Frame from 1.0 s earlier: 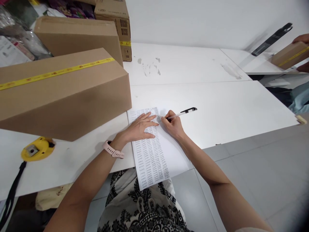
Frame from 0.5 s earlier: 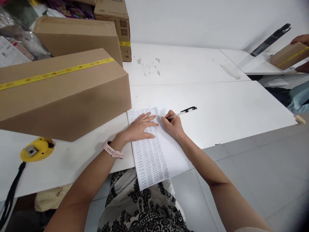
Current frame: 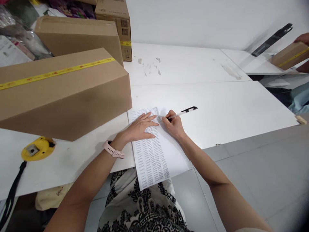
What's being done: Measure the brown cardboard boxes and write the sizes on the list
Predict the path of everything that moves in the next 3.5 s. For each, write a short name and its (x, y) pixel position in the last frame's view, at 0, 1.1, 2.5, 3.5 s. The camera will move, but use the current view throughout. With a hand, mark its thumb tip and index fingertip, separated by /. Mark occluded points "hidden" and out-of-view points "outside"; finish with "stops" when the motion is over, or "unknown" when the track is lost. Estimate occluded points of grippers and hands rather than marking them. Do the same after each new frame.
black and clear pen: (180, 113) (181, 113) (181, 113) (176, 122)
right hand: (162, 118)/(167, 120) (163, 118)/(168, 120) (163, 117)/(168, 120) (169, 113)/(165, 113)

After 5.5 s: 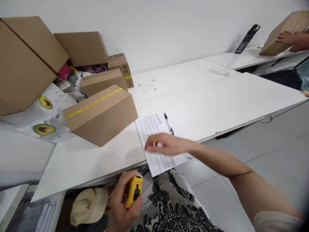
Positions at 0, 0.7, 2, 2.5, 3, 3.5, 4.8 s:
yellow tape measure: hidden (110, 178) (56, 151) (59, 142) (57, 144) (55, 145) (50, 165)
brown cardboard box with yellow tape: (101, 115) (101, 115) (115, 132) stops
right hand: (150, 147)/(150, 149) (139, 137)/(145, 139) (136, 103)/(142, 108) (135, 103)/(143, 107) (134, 105)/(141, 107) (133, 105)/(141, 107) (138, 83)/(143, 87)

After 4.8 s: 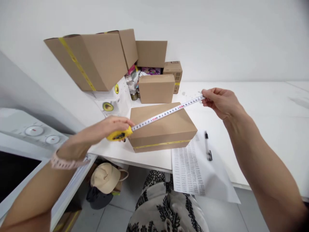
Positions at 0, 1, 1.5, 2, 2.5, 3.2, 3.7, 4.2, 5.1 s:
yellow tape measure: (119, 134) (189, 177) (182, 179) (182, 181) (179, 181) (171, 179) (143, 189) (137, 178) (133, 137)
brown cardboard box with yellow tape: (161, 127) (161, 127) (161, 127) (161, 127) (161, 127) (161, 127) (161, 127) (161, 127) (167, 124)
left hand: (131, 129)/(135, 130) (203, 182)/(188, 157) (197, 188)/(174, 153) (198, 190)/(173, 152) (194, 189)/(172, 153) (181, 191)/(172, 161) (143, 199)/(150, 177) (138, 185)/(145, 167) (134, 146)/(142, 132)
right hand: (200, 91)/(205, 96) (157, 104)/(164, 104) (161, 102)/(165, 104) (159, 104)/(166, 105) (159, 104)/(166, 104) (169, 90)/(176, 92) (217, 158)/(217, 157) (210, 143)/(211, 138) (210, 104)/(203, 106)

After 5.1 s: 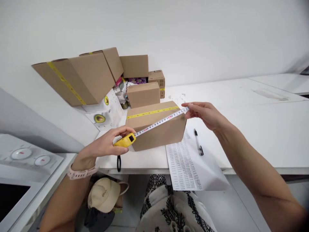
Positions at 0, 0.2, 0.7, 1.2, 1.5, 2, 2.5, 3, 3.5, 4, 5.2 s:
black and clear pen: (198, 142) (198, 142) (198, 142) (198, 142) (198, 142) (198, 142) (198, 142) (198, 142) (198, 142) (199, 142) (204, 134)
yellow tape measure: (126, 141) (131, 148) (170, 150) (184, 151) (184, 155) (183, 157) (182, 158) (178, 157) (183, 164) (160, 146) (148, 131)
left hand: (128, 148)/(134, 136) (136, 156)/(140, 140) (178, 145)/(169, 143) (191, 146)/(175, 135) (195, 153)/(186, 144) (197, 160)/(186, 149) (197, 161)/(187, 150) (190, 160)/(182, 148) (193, 178)/(166, 138) (162, 150)/(162, 137) (189, 152)/(189, 144)
right hand: (186, 104)/(182, 106) (178, 92)/(176, 93) unknown

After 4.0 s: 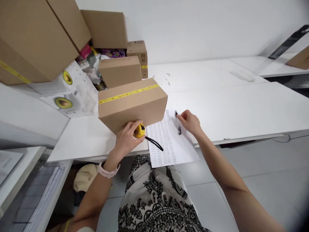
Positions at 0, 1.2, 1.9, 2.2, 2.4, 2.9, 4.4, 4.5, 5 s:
black and clear pen: (178, 123) (182, 114) (185, 113) stops
yellow tape measure: (139, 131) (128, 115) stops
left hand: (141, 134)/(142, 121) (169, 133)/(169, 126) stops
right hand: (178, 116)/(181, 118) (174, 108)/(172, 112) (170, 114)/(175, 117) (172, 116)/(177, 119) stops

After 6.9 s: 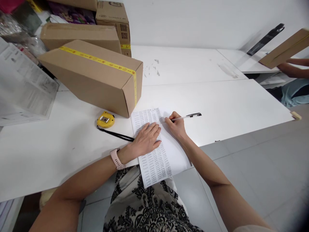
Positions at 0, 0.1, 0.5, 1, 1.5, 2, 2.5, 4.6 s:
black and clear pen: (183, 117) (183, 117) (184, 117) (184, 117) (184, 117) (173, 125) (163, 127) (163, 127)
yellow tape measure: (106, 120) (106, 120) (106, 120) (106, 120) (106, 120) (106, 120) (107, 121) outside
brown cardboard box with yellow tape: (97, 77) (97, 77) (97, 77) (97, 77) (97, 77) (97, 77) (97, 77) (102, 100)
left hand: (161, 140)/(161, 129) (161, 140)/(161, 129) (161, 140)/(161, 129) (161, 140)/(161, 129) (161, 140)/(161, 129) (160, 138)/(162, 131) (113, 126)/(108, 117) outside/(0, 107)
right hand: (166, 119)/(172, 121) (166, 119)/(172, 121) (166, 119)/(171, 122) (166, 119)/(172, 121) (166, 119)/(172, 121) (171, 116)/(166, 113) (173, 115)/(168, 107) (144, 74)/(138, 88)

